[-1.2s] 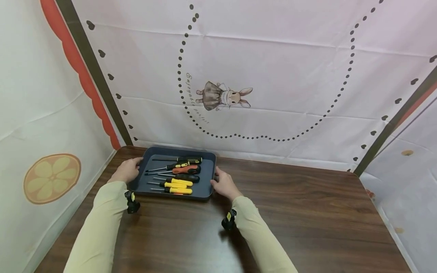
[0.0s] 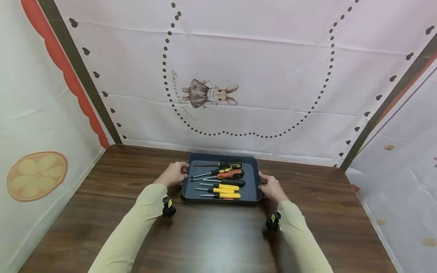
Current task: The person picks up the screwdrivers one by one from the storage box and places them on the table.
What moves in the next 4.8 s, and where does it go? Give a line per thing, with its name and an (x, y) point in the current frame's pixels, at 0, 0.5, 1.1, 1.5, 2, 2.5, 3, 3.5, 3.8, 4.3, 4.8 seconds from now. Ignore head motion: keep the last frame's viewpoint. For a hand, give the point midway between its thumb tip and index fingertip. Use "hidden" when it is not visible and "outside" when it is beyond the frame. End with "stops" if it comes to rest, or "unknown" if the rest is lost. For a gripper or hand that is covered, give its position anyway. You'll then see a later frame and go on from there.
dark blue-gray storage tray: (222, 179) (231, 179) stops
black screwdriver with yellow-dotted grip: (219, 165) (219, 165) (219, 165) (219, 165) (227, 165) (226, 164) (227, 163) (227, 162) (227, 161) (232, 160) (240, 160)
left hand: (179, 171) (188, 170) stops
right hand: (250, 179) (258, 179) (257, 179) (251, 164) (239, 162) (237, 163) (237, 164) (236, 163) (236, 161) (240, 160) (249, 158)

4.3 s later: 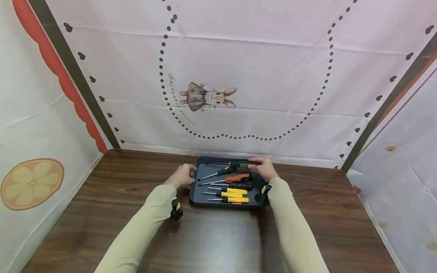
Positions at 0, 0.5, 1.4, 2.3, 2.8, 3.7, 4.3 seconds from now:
black screwdriver with yellow-dotted grip: (231, 164) (239, 163) (282, 163) (303, 175) (299, 177) (290, 174) (290, 174)
right hand: (239, 163) (249, 161) (288, 160) (310, 175) (306, 179) (297, 175) (297, 174)

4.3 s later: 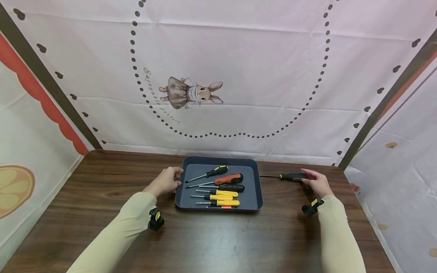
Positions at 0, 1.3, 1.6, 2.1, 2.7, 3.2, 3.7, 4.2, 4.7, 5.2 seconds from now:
black screwdriver with yellow patch: (208, 174) (208, 174) (208, 174) (208, 174) (208, 174) (208, 174) (212, 171) (228, 163) (255, 163) (278, 171)
right hand: (292, 174) (222, 153) (215, 160) (213, 167) (211, 170) (212, 169) (217, 166) (234, 159) (259, 160) (283, 168)

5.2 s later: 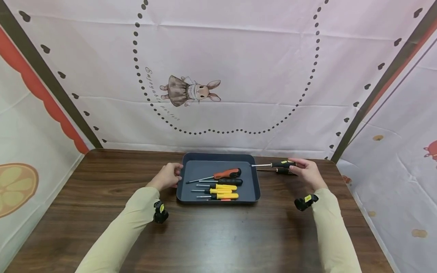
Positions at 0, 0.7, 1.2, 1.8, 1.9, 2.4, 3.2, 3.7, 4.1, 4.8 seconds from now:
black screwdriver with yellow patch: (274, 165) (282, 173) (279, 178) (278, 178) (278, 178) (278, 178) (275, 179) stops
right hand: (279, 162) (287, 172) (284, 177) (284, 177) (284, 177) (284, 177) (282, 161) (247, 146) (225, 156) (222, 171)

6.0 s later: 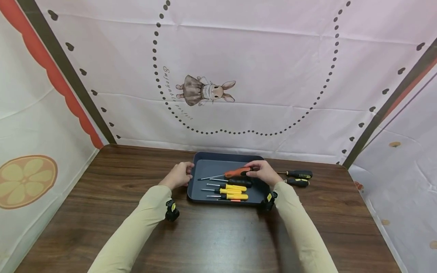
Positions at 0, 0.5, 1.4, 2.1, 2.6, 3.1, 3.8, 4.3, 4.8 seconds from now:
orange-handled screwdriver: (227, 174) (231, 169) (276, 165) (300, 179) (306, 183) (301, 189) (300, 189) (301, 190) (303, 192)
right hand: (237, 170) (241, 165) (285, 165) (309, 179) (313, 184) (308, 188) (305, 189) (306, 188) (307, 175)

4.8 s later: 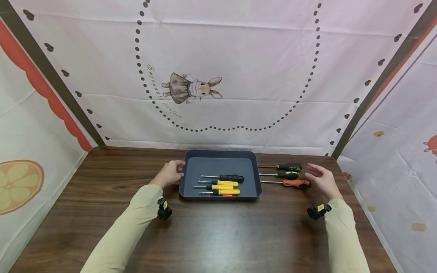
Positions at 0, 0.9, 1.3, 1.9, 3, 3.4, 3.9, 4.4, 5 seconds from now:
plain black-handled screwdriver: (221, 177) (221, 177) (222, 178) (222, 177) (245, 170) (271, 175) (292, 185) (285, 191) (283, 193)
right hand: (296, 168) (232, 168) (227, 176) (227, 177) (252, 169) (278, 174) (299, 186) (291, 191) (290, 191)

